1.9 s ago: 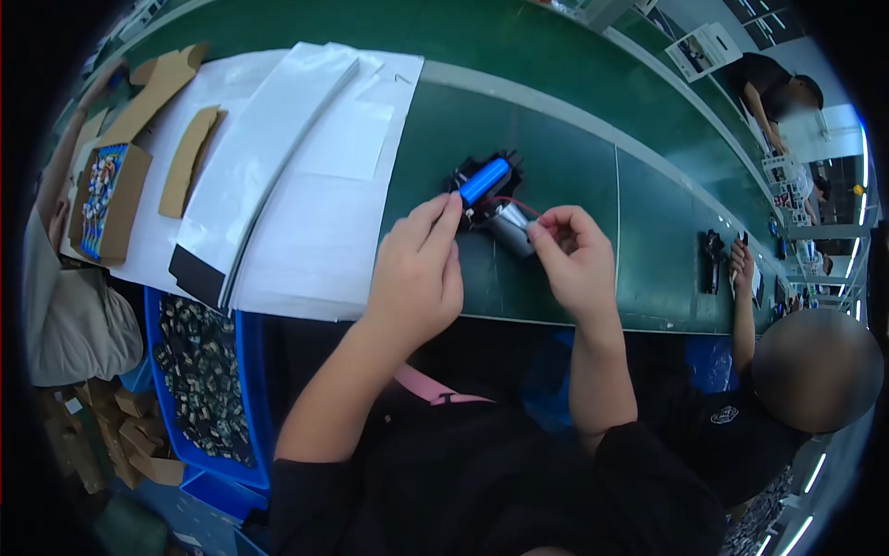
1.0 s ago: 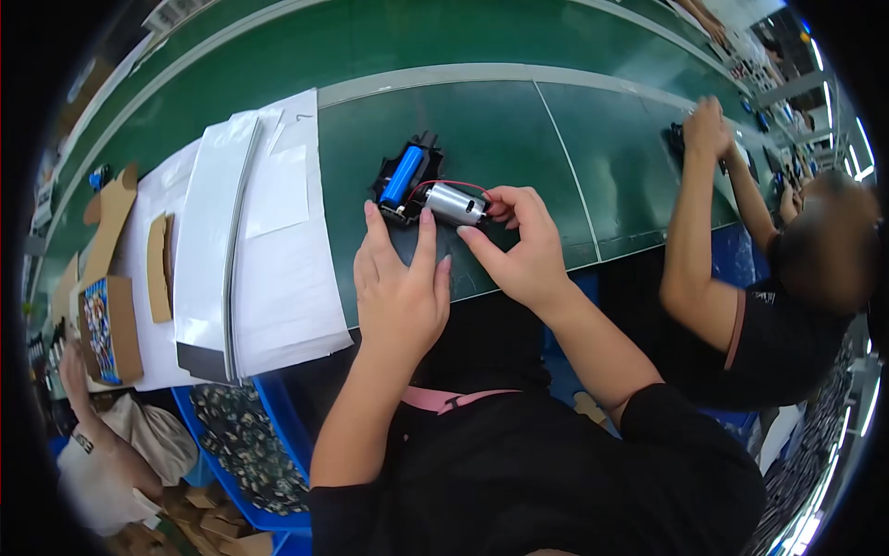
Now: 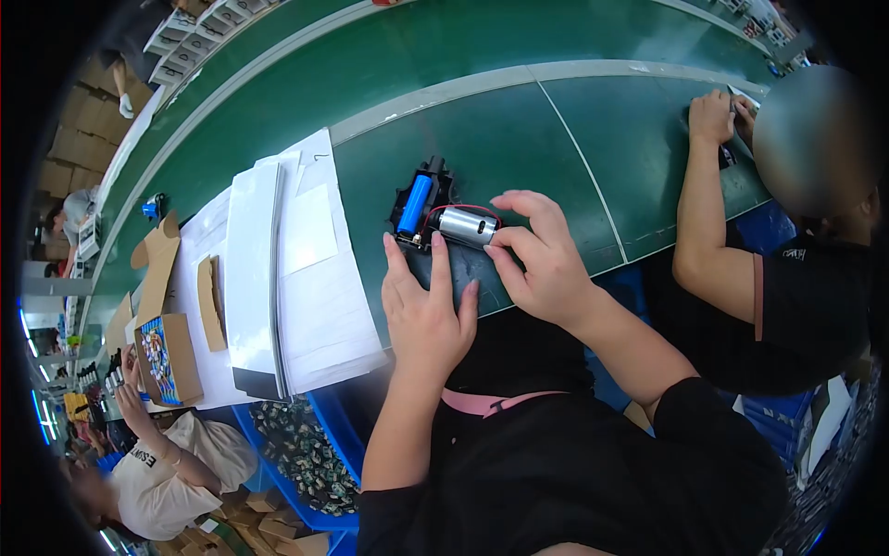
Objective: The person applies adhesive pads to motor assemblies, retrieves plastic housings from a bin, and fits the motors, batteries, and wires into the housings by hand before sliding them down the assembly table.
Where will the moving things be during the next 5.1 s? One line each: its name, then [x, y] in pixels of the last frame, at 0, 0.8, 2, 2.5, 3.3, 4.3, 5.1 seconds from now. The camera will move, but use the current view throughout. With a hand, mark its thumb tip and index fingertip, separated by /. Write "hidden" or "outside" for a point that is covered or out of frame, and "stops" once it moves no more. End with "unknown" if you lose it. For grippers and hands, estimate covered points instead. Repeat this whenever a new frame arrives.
left hand: [463, 284]/[437, 236] [472, 283]/[447, 237] [472, 285]/[455, 242] [465, 285]/[448, 243] [463, 285]/[456, 243] [470, 287]/[477, 249] [466, 289]/[445, 236]
right hand: [498, 248]/[501, 240] [499, 251]/[502, 240] [487, 248]/[489, 202] [483, 239]/[483, 204] [482, 244]/[482, 205] [499, 243]/[486, 201] [493, 249]/[489, 203]

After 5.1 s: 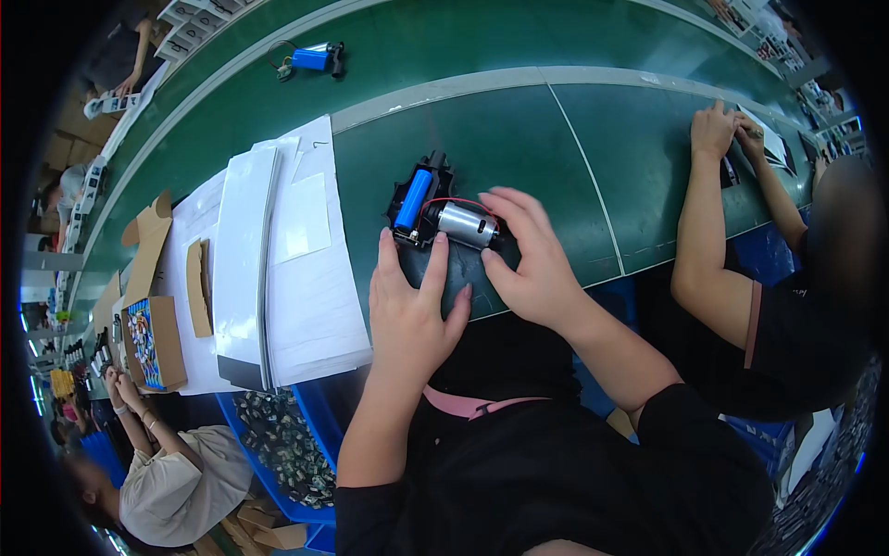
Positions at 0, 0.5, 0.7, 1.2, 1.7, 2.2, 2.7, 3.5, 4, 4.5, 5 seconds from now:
left hand: [459, 290]/[442, 235] [457, 288]/[440, 237] [457, 288]/[436, 236] [459, 287]/[444, 237] [463, 287]/[438, 232] [446, 283]/[420, 232] [469, 292]/[468, 240] [475, 301]/[470, 246] [469, 299]/[464, 248] [468, 301]/[468, 250] [475, 305]/[481, 257]
right hand: [491, 253]/[491, 205] [491, 285]/[485, 252] [491, 288]/[486, 253] [488, 293]/[485, 252] [490, 292]/[485, 251] [490, 240]/[485, 229] [499, 255]/[501, 238] [492, 254]/[497, 218] [488, 248]/[490, 215] [489, 248]/[491, 214] [501, 250]/[489, 211]

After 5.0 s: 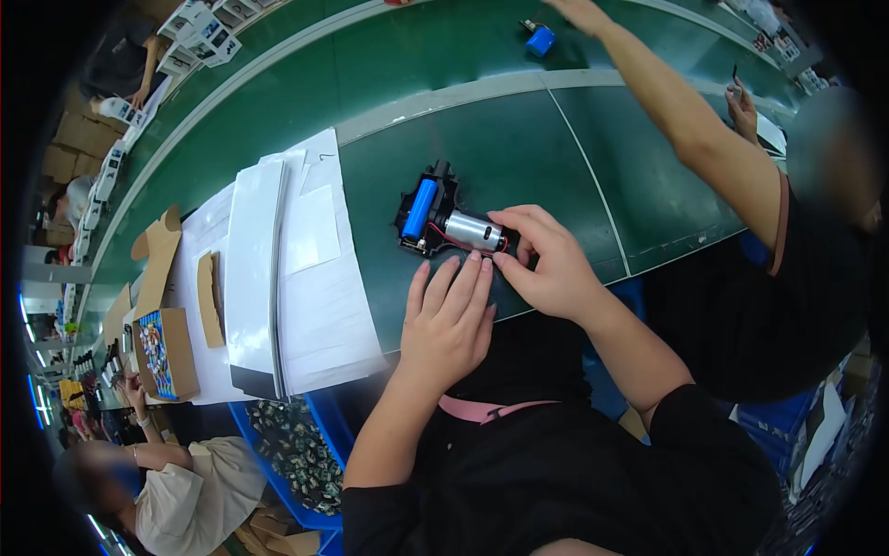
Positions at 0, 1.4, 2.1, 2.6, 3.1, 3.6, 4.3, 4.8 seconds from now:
left hand: [483, 311]/[488, 263] [461, 290]/[450, 247] [465, 292]/[457, 248] [467, 288]/[456, 247] [445, 277]/[439, 236] [439, 277]/[432, 238] [474, 296]/[489, 262] [473, 294]/[492, 260]
right hand: [508, 256]/[494, 218] [505, 252]/[496, 218] [507, 251]/[495, 215] [507, 251]/[495, 215] [507, 252]/[499, 214] [528, 252]/[510, 209] [511, 252]/[499, 218] [508, 249]/[497, 214]

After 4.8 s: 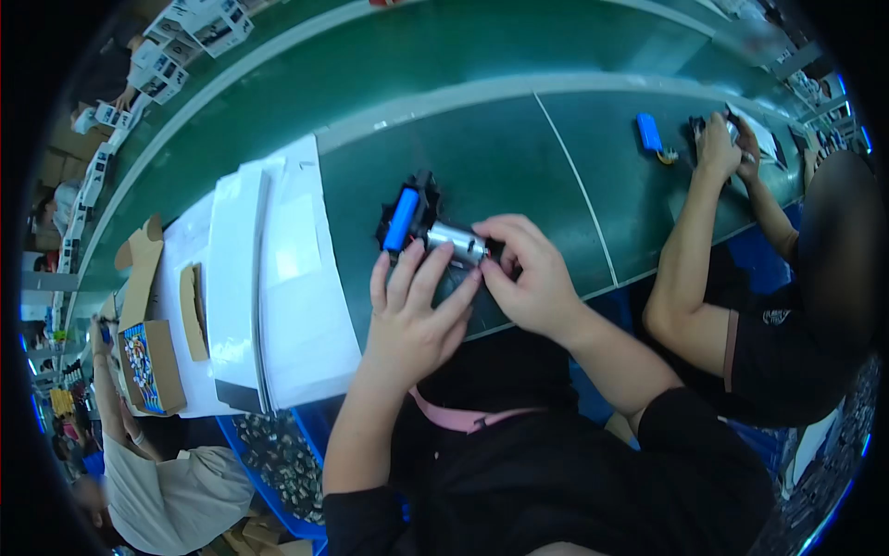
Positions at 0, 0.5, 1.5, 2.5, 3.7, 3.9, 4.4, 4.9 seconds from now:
black housing with silver motor and blue battery: [428, 231] [432, 227] [394, 53] [686, 40] stops
left hand: [457, 310]/[476, 277] [357, 277]/[341, 245] [367, 272]/[348, 244] [372, 270]/[357, 267] [245, 380]/[222, 369] [238, 385]/[222, 372] [237, 386]/[228, 377] [241, 383]/[215, 381]
right hand: [492, 264]/[482, 228] [480, 275]/[482, 228] [378, 84]/[414, 72] [320, 153]/[359, 154] [226, 409]/[230, 407] [217, 406]/[218, 401] [210, 403]/[204, 395] [221, 401]/[216, 392]

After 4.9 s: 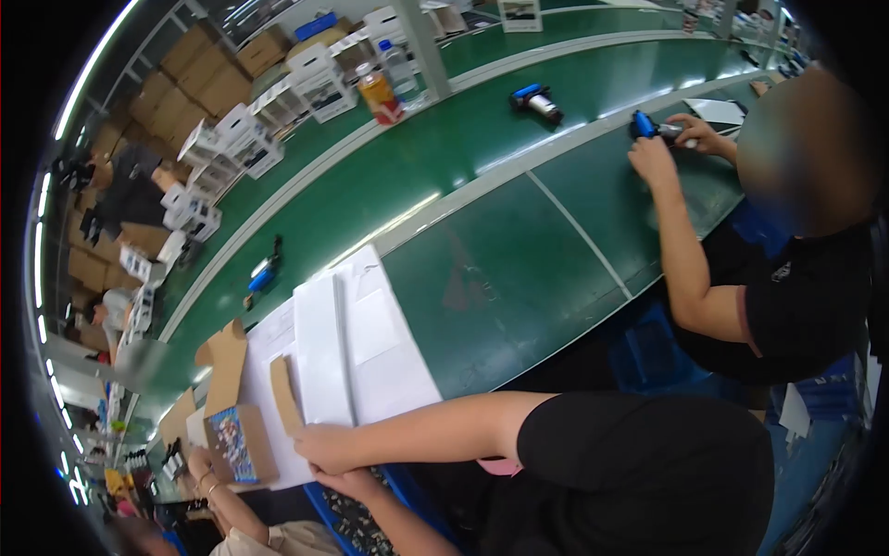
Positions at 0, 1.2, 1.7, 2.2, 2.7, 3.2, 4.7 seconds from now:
silver motor with black pump head and wires: [260, 268] [302, 233] [317, 223] [321, 210] [415, 242] [381, 259] [413, 254]
blue battery pack with wires: [261, 279] hidden [319, 231] [333, 211] [399, 244] [496, 294] [508, 303]
small black adhesive pad: hidden [406, 233] [410, 226] [415, 174] [428, 176] [496, 204] [425, 242]
left hand: [335, 446]/[310, 447] [310, 263]/[303, 235] [310, 245]/[307, 216] [324, 228]/[317, 204] [440, 240]/[418, 235] [367, 256]/[387, 252] [396, 247]/[420, 242]
right hand: [318, 461]/[313, 454] [414, 233]/[414, 226] [415, 228]/[414, 225] [414, 224]/[421, 179] [423, 232]/[439, 182] [489, 269]/[512, 211] [427, 240]/[431, 243]

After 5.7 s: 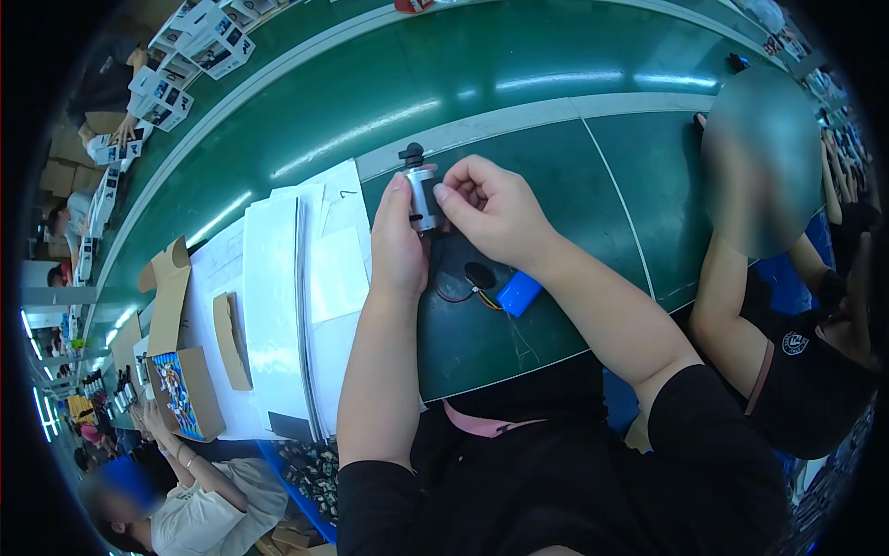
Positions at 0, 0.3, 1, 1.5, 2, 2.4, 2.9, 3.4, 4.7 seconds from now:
silver motor with black pump head and wires: [424, 196] [424, 190] [415, 189] [405, 177] [457, 184] [430, 148] [439, 141] [455, 159] hidden
empty black plastic housing: hidden hidden hidden hidden hidden [565, 531] [565, 531] [570, 532] [580, 318]
left hand: [390, 178]/[429, 169] [403, 189]/[429, 173] [397, 201]/[434, 181] [427, 177]/[424, 161] [475, 137]/[466, 154] [453, 101]/[440, 122] [476, 107]/[457, 120] [499, 142]/[458, 153] [501, 254]/[576, 253]
right hand: [440, 192]/[449, 188] [446, 197]/[457, 197] [450, 201]/[470, 216] [520, 176]/[506, 197] outside [572, 523]/[567, 523] [564, 514]/[566, 515] [564, 518]/[565, 519] [613, 288]/[582, 279]

